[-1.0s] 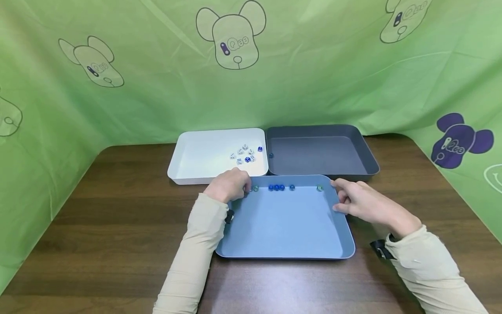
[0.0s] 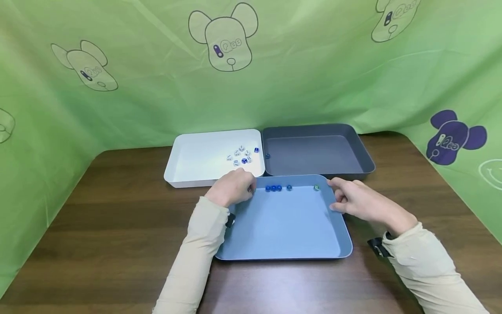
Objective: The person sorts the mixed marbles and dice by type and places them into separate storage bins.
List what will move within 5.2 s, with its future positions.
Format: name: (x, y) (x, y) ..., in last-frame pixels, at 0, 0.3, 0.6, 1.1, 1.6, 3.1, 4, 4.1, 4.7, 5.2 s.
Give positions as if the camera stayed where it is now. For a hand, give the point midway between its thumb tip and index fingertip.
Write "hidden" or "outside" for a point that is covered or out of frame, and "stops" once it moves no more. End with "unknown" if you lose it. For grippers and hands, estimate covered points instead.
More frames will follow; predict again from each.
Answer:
reddish glass marble: hidden (254, 178) (259, 172) (265, 162) (270, 157) hidden hidden hidden hidden (269, 168)
left hand: (264, 192) (269, 181) (272, 172) (278, 163) (282, 158) (298, 140) (294, 140) (294, 139) (299, 139) (299, 152)

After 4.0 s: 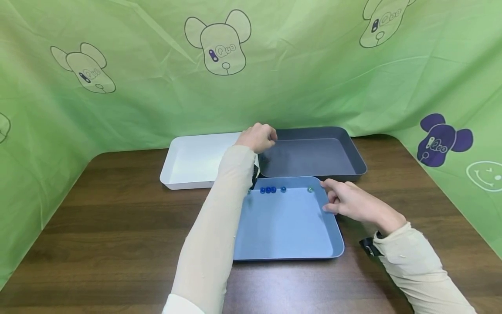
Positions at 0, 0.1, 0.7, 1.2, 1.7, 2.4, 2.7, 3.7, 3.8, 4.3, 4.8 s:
left hand: (288, 141) (288, 141) (292, 141) (293, 154) (285, 166) (277, 176) (271, 179) (257, 187) (257, 188) (255, 196) (255, 201)

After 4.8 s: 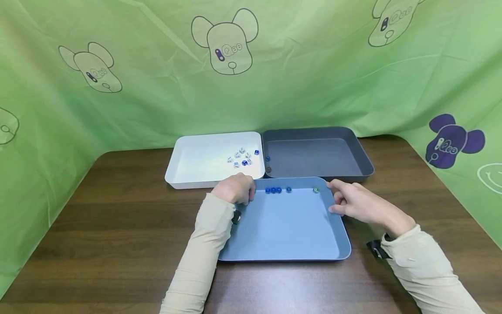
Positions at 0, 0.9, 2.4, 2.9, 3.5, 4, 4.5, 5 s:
left hand: (260, 202) (265, 197) (290, 153) (302, 143) (309, 140) (305, 137) (300, 135) (300, 136)

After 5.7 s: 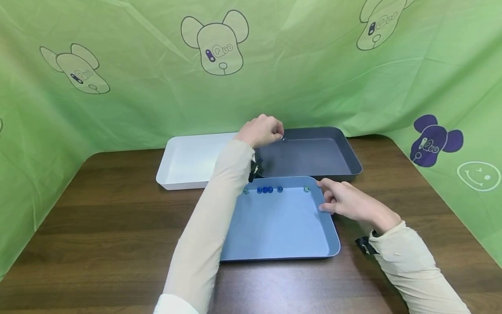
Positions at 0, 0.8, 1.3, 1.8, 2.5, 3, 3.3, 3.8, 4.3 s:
left hand: (295, 137) (284, 158) (281, 169) (277, 176) (264, 187) (259, 190) (259, 193) (259, 198) (259, 191)

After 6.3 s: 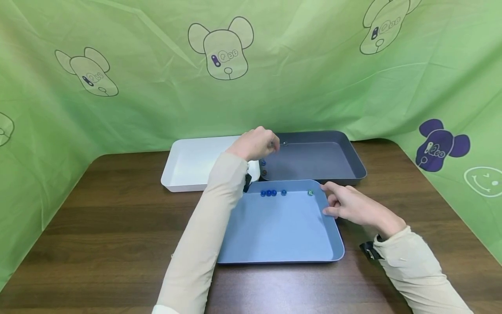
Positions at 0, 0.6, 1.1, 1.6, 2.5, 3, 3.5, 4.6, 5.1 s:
left hand: (287, 150) (295, 145) (295, 143) (290, 139) (296, 137) (303, 138) (300, 150) (286, 174) (283, 182)

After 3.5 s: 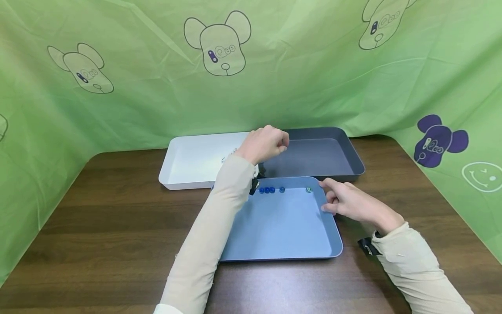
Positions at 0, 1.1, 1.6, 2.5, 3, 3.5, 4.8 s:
blue glass marble: (262, 190) (262, 190) (262, 190) (262, 191) (263, 191) (260, 197) (268, 175)
left hand: (298, 148) (284, 172) (282, 180) (278, 190) (276, 191) (274, 196) (282, 178)

